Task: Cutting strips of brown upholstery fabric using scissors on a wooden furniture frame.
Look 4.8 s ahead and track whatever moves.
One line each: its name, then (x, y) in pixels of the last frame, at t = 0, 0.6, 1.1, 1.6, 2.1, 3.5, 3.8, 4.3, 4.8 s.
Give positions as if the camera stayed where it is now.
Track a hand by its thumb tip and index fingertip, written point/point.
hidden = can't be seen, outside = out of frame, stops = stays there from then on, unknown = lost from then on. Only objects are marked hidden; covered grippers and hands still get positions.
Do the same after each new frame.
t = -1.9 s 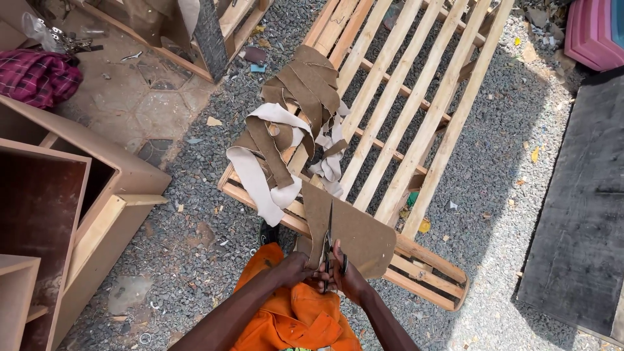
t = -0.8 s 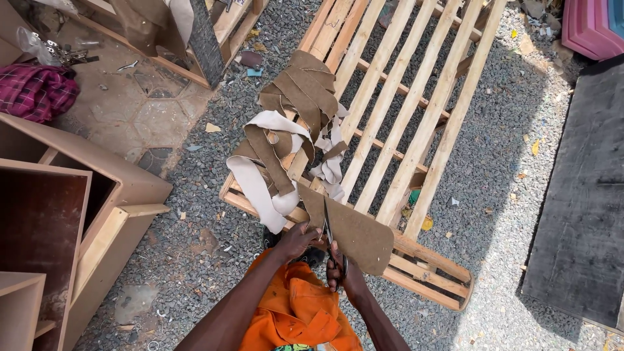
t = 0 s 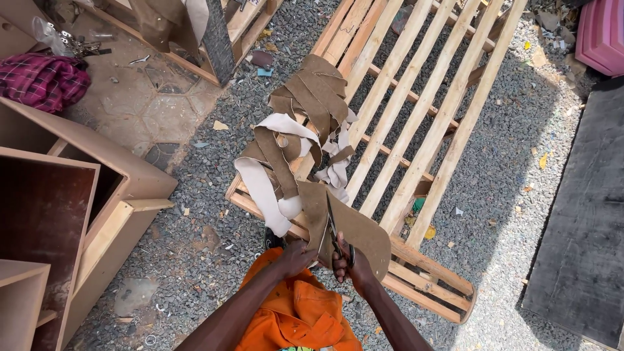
black-handled scissors: (334, 235) (353, 215) (375, 192) (396, 182) (417, 189) (517, 163) (422, 240) outside outside
brown fabric sheet: (353, 232) (360, 259) (363, 258) (370, 257) (365, 264) (442, 233) (384, 245) (365, 271) (368, 280)
white-backed brown fabric strip: hidden (338, 210) (351, 216) (365, 208) (334, 224) (272, 130) stops
left hand: (314, 255)/(299, 255) (331, 265)/(313, 272) (338, 268)/(320, 272) (346, 266)/(325, 265) (350, 222)/(332, 221) (388, 273)/(389, 275) (341, 300)/(335, 304) (328, 303)/(324, 297) (333, 315)/(326, 323)
right hand: (336, 235)/(334, 261) (361, 213)/(340, 238) (378, 193)/(364, 216) (401, 185)/(375, 205) (382, 223)/(391, 218) (468, 208)/(498, 206) (402, 275)/(420, 270) outside outside

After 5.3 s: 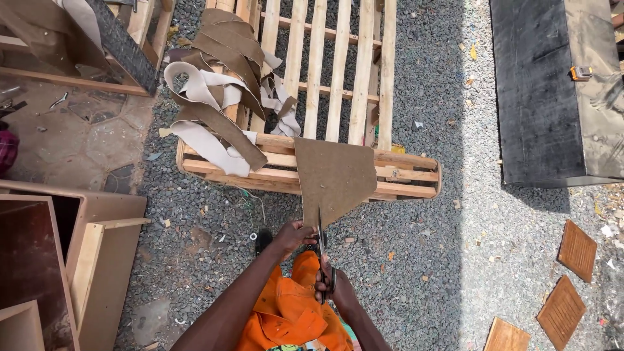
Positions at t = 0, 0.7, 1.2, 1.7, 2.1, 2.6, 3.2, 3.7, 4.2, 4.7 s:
black-handled scissors: (322, 250) (320, 236) (318, 228) (328, 211) (335, 210) (340, 208) (331, 197) (319, 180) (315, 172) (312, 171)
brown fabric sheet: (333, 177) (329, 181) (327, 176) (333, 173) (334, 172) (335, 167) (334, 166) (327, 160) stops
left hand: (317, 228)/(318, 227) (314, 239)/(303, 244) (313, 252)/(296, 254) (323, 261)/(314, 264) (314, 236)/(299, 210) (326, 204)/(320, 193) (329, 215)/(325, 227) (315, 213)/(304, 226) (304, 168)/(304, 169) (306, 190)/(309, 189)
right hand: (324, 255)/(320, 282) (320, 238)/(326, 266) (324, 229)/(324, 256) (332, 213)/(329, 242) (336, 215)/(344, 239) (345, 213)/(347, 236) (336, 197)/(330, 228) (324, 178)/(323, 203) (320, 174)/(317, 199) (316, 170)/(317, 195)

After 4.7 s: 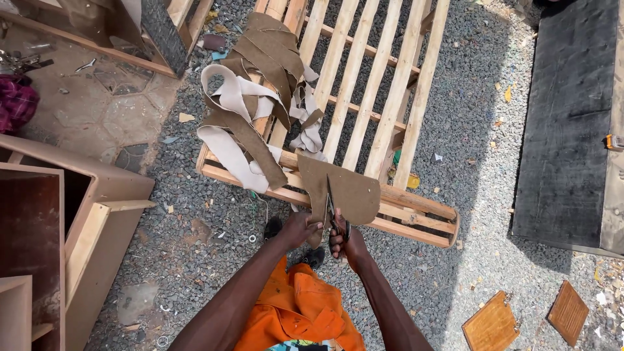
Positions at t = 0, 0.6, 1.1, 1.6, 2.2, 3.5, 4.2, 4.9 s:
black-handled scissors: (331, 210) (326, 197) (327, 179) (327, 175) (327, 171) (361, 154) (366, 154) (392, 156)
brown fabric sheet: (343, 192) (339, 188) (335, 183) (333, 171) (329, 170) (348, 208) (344, 212) (345, 196)
white-backed brown fabric strip: hidden hidden hidden hidden hidden (328, 153) (323, 168) (303, 180)
left hand: (319, 221)/(322, 219) (311, 236)/(302, 241) (306, 234)/(296, 234) (321, 165)/(313, 163) (313, 173)/(312, 169) (337, 185)/(330, 198) (330, 200)/(322, 211) (326, 176)/(326, 175)
right hand: (336, 210)/(331, 234) (328, 199)/(321, 225) (329, 179)/(327, 203) (330, 185)/(322, 208) (334, 173)/(323, 202) (373, 152)/(344, 178) (381, 148)/(350, 169) (368, 187)/(376, 173)

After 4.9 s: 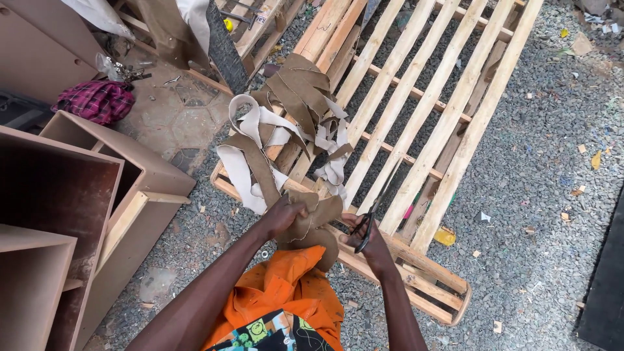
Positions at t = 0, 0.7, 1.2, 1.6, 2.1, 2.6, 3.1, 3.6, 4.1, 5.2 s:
black-handled scissors: (372, 210) (372, 234) (410, 190) (440, 180) (505, 145) (402, 277) (392, 290) (507, 251) (411, 317) outside
brown fabric sheet: (320, 239) (337, 243) (376, 214) (399, 190) (407, 199) (353, 271) (356, 277) (399, 223) (350, 280) (339, 267)
white-backed brown fabric strip: (300, 213) (267, 142) stops
left hand: (305, 216)/(307, 215) (266, 125)/(250, 132) (322, 251)/(323, 249) (353, 219)/(359, 185) (365, 205)/(368, 190) (333, 283)/(324, 275) (349, 289)/(357, 286) (374, 196)/(382, 186) (323, 300)/(312, 299) (303, 323)/(298, 300)
right hand: (338, 236)/(355, 223) (337, 254)/(350, 250) (371, 213)/(390, 212) (394, 207)/(415, 204) (451, 170)/(475, 176) (377, 290)/(385, 311) (374, 294)/(367, 285) (458, 244)/(475, 250) (384, 325)/(392, 332) outside

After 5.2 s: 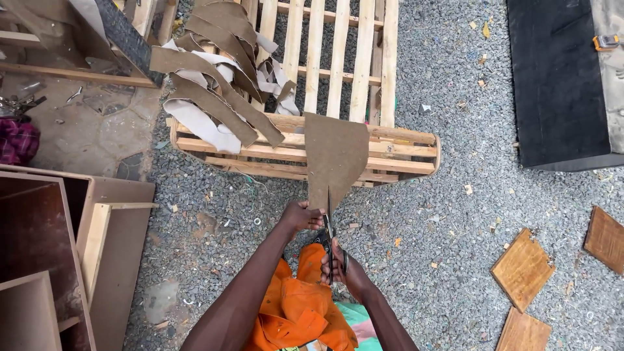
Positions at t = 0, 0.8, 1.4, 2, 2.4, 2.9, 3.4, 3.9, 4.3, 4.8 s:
black-handled scissors: (329, 232) (329, 228) (337, 212) (346, 191) (346, 181) (344, 170) (339, 167) (329, 151) (319, 137) (319, 133)
brown fabric sheet: (334, 156) (331, 155) (336, 156) (342, 152) (342, 149) (338, 145) (334, 138) (334, 141) (326, 133) (330, 133)
left hand: (326, 213)/(311, 206) (322, 209)/(317, 213) (326, 217)/(324, 223) (331, 228)/(327, 237) (338, 239)/(336, 246) (335, 244)/(330, 253) (332, 178)/(308, 153) (332, 171)/(331, 175) (327, 176)/(323, 185) (322, 184)/(317, 176)
right hand: (336, 240)/(323, 265) (332, 230)/(331, 257) (341, 211)/(336, 236) (348, 188)/(348, 213) (349, 179)/(347, 204) (349, 167)/(352, 190) (342, 170)/(345, 194) (336, 152)/(333, 181) (324, 137)/(327, 163) (321, 135)/(327, 157)

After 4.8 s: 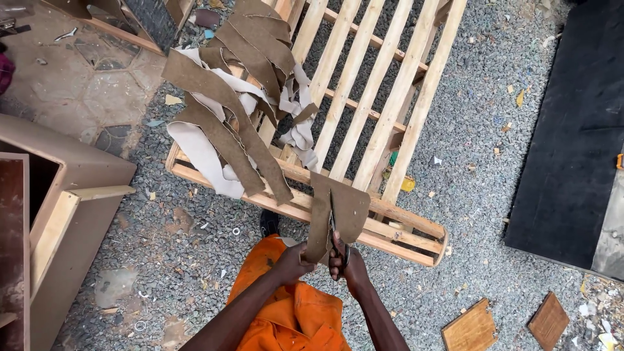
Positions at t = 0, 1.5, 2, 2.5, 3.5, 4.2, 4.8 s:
black-handled scissors: (332, 226) (331, 215) (332, 212) (337, 194) (361, 155) (365, 199) (420, 154)
brown fabric sheet: (341, 207) (337, 201) (341, 227) (338, 269) (330, 234) (329, 215) (365, 184)
white-backed brown fabric strip: hidden hidden (321, 218) (321, 221) (302, 197) (209, 123) (236, 145)
left hand: (317, 262)/(314, 248) (308, 266)/(311, 270) (317, 284)/(301, 280) (319, 287)/(300, 282) (309, 215)/(307, 222) (216, 115)/(179, 116) (344, 206)/(336, 209)
right hand: (334, 232)/(333, 257) (332, 221)/(327, 245) (337, 215)/(325, 243) (342, 196)/(340, 221) (335, 182)/(346, 181) (337, 228)/(348, 227) (389, 177)/(407, 177)

